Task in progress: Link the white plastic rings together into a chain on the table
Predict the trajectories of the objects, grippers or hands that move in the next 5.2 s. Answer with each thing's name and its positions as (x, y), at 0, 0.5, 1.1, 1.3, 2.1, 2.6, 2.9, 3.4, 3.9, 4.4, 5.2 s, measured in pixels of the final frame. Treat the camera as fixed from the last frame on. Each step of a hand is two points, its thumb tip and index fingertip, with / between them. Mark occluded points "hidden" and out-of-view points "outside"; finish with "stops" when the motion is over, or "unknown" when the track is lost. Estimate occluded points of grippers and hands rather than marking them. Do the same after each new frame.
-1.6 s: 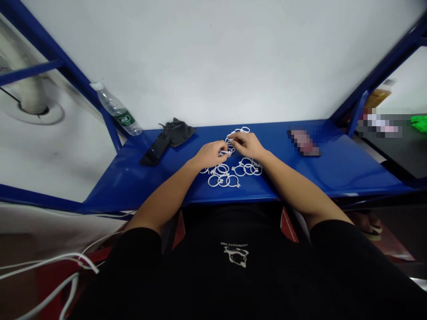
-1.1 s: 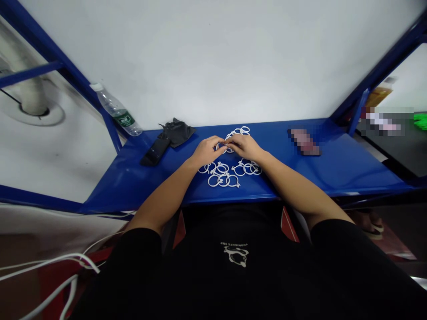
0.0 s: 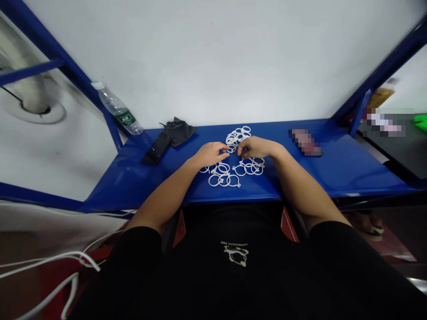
white plastic ring: (246, 162) (233, 152) (233, 150) (232, 151) hidden hidden hidden hidden hidden hidden hidden
white plastic ring: (258, 162) (258, 162) (258, 162) (258, 162) (258, 162) (252, 157) (244, 152) (230, 146) (228, 145) (228, 145) hidden
left hand: (227, 154)/(230, 151) (227, 150)/(229, 149) (228, 148)/(228, 149) (227, 148)/(227, 150) (225, 149)/(228, 146) (229, 159)/(232, 153) (230, 156)/(232, 149) (226, 146)/(230, 143) (226, 143)/(227, 144) (226, 143)/(226, 145) (223, 163)/(220, 158)
right hand: (241, 156)/(240, 156) (234, 148)/(231, 149) (229, 146)/(229, 149) (228, 147)/(229, 150) (242, 138)/(240, 137) (247, 158)/(247, 156) (244, 150)/(244, 152) (230, 143)/(231, 142) (227, 144)/(227, 145) (228, 143)/(228, 145) (238, 135)/(239, 136)

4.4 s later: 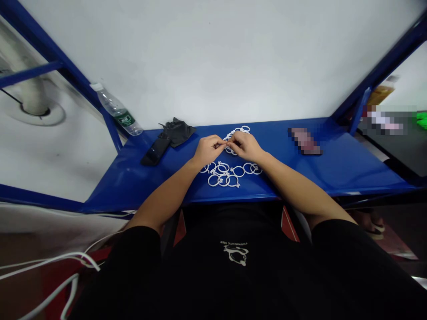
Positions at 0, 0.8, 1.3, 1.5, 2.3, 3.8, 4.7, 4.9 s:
white plastic ring: (223, 169) (223, 168) (225, 152) (226, 149) (229, 148) hidden hidden hidden
white plastic ring: hidden hidden (220, 166) (220, 166) (220, 166) (220, 163) (219, 140) (221, 143)
left hand: (225, 143)/(225, 145) (222, 162)/(220, 157) (223, 148)/(225, 146) (223, 145)/(223, 145) (226, 147)/(226, 148) (220, 164)/(224, 163) (216, 135)/(215, 139) (219, 139)/(217, 142)
right hand: (227, 143)/(228, 145) (237, 135)/(238, 135) (227, 147)/(226, 147) (227, 148)/(225, 149) (230, 146)/(230, 148) (241, 130)/(242, 130) (226, 148)/(222, 141) (227, 146)/(222, 144)

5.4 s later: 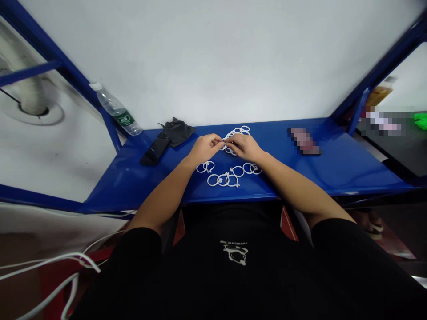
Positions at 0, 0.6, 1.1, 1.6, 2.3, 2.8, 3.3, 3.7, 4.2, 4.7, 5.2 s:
white plastic ring: (202, 168) (202, 168) (201, 167) (210, 145) (222, 149) (224, 147) hidden hidden hidden hidden hidden
white plastic ring: (209, 165) (209, 165) (209, 165) (209, 165) (209, 165) (209, 165) (209, 165) (217, 154) (219, 143) (225, 145) (227, 146)
left hand: (222, 143)/(221, 144) (223, 146)/(223, 147) (208, 167)/(204, 161) (213, 140)/(212, 142) (224, 143)/(221, 145) (224, 143)/(223, 145) (216, 160)/(214, 154) (215, 151)/(214, 152) (216, 141)/(215, 142) (222, 145)/(223, 142) (223, 144)/(224, 144)
right hand: (227, 145)/(222, 144) (228, 144)/(223, 146) (238, 131)/(234, 131) (228, 142)/(223, 139) (225, 144)/(223, 145) (226, 143)/(225, 146) (231, 138)/(230, 139) (236, 134)/(234, 128) (225, 148)/(219, 144) (226, 144)/(222, 144) (227, 142)/(224, 142)

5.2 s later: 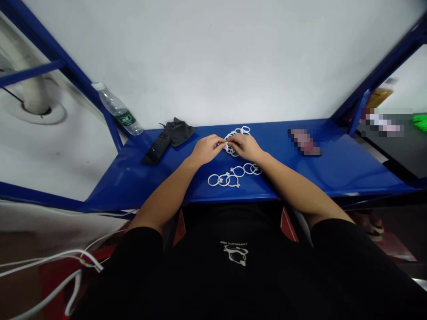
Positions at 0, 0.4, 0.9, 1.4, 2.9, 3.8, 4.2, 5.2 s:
white plastic ring: (239, 172) (239, 172) (230, 166) (226, 146) (226, 143) hidden hidden hidden
white plastic ring: (249, 168) (249, 168) (249, 168) (249, 168) (249, 168) (249, 168) (248, 168) (228, 142)
white plastic ring: (257, 169) (257, 169) (257, 169) (257, 169) (257, 169) (257, 169) (254, 168) (223, 145)
left hand: (224, 144)/(224, 144) (233, 168)/(232, 165) (230, 163)/(230, 163) (224, 145)/(226, 145) (226, 140)/(222, 138) (240, 179)/(244, 158) (250, 188)/(256, 176) (227, 143)/(227, 144)
right hand: (228, 142)/(225, 143) (236, 135)/(233, 132) (234, 137)/(231, 139) (226, 146)/(224, 145) (227, 142)/(225, 141) (236, 135)/(234, 133) (235, 136)/(234, 135) (236, 133)/(230, 140)

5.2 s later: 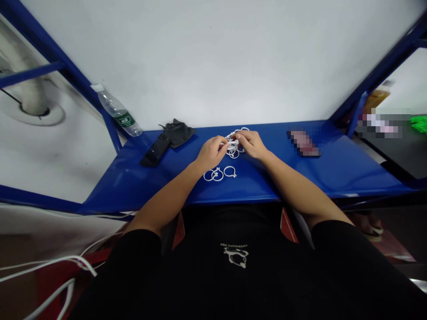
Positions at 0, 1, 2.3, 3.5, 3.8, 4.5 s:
white plastic ring: (230, 172) (230, 172) (230, 172) (230, 172) (230, 172) (223, 144)
left hand: (226, 144)/(226, 145) (226, 143)/(226, 143) (222, 140)/(224, 138) (233, 166)/(230, 161) (233, 172)/(230, 169) (220, 139)/(218, 143)
right hand: (236, 134)/(229, 141) (228, 142)/(226, 144) (226, 146)/(223, 144) (239, 134)/(237, 135) (236, 136)/(235, 137) (228, 144)/(224, 141)

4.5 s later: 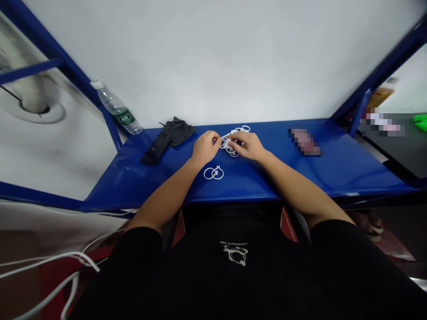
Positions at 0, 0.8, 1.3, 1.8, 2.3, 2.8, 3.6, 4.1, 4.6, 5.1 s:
white plastic ring: (209, 173) (209, 173) (209, 173) (209, 173) (209, 173) (215, 166) (222, 151) (219, 162) stops
white plastic ring: (218, 173) (218, 173) (218, 173) (218, 173) (217, 173) (219, 165) (226, 154) (226, 157) (225, 152) (225, 149)
left hand: (221, 137)/(218, 141) (224, 140)/(227, 141) (225, 144)/(228, 143) (225, 144)/(229, 143) (213, 170)/(209, 163) (219, 166)/(220, 164) (221, 150)/(223, 149) (219, 158)/(222, 157) (225, 148)/(225, 150) (224, 146)/(224, 150)
right hand: (229, 143)/(225, 139) (228, 143)/(223, 142) (228, 145)/(226, 146) (229, 145)/(227, 147) (232, 141)/(229, 143) (239, 134)/(237, 135) (229, 148)/(224, 148) (230, 152)/(230, 153) (228, 147)/(227, 149) (227, 146)/(226, 148)

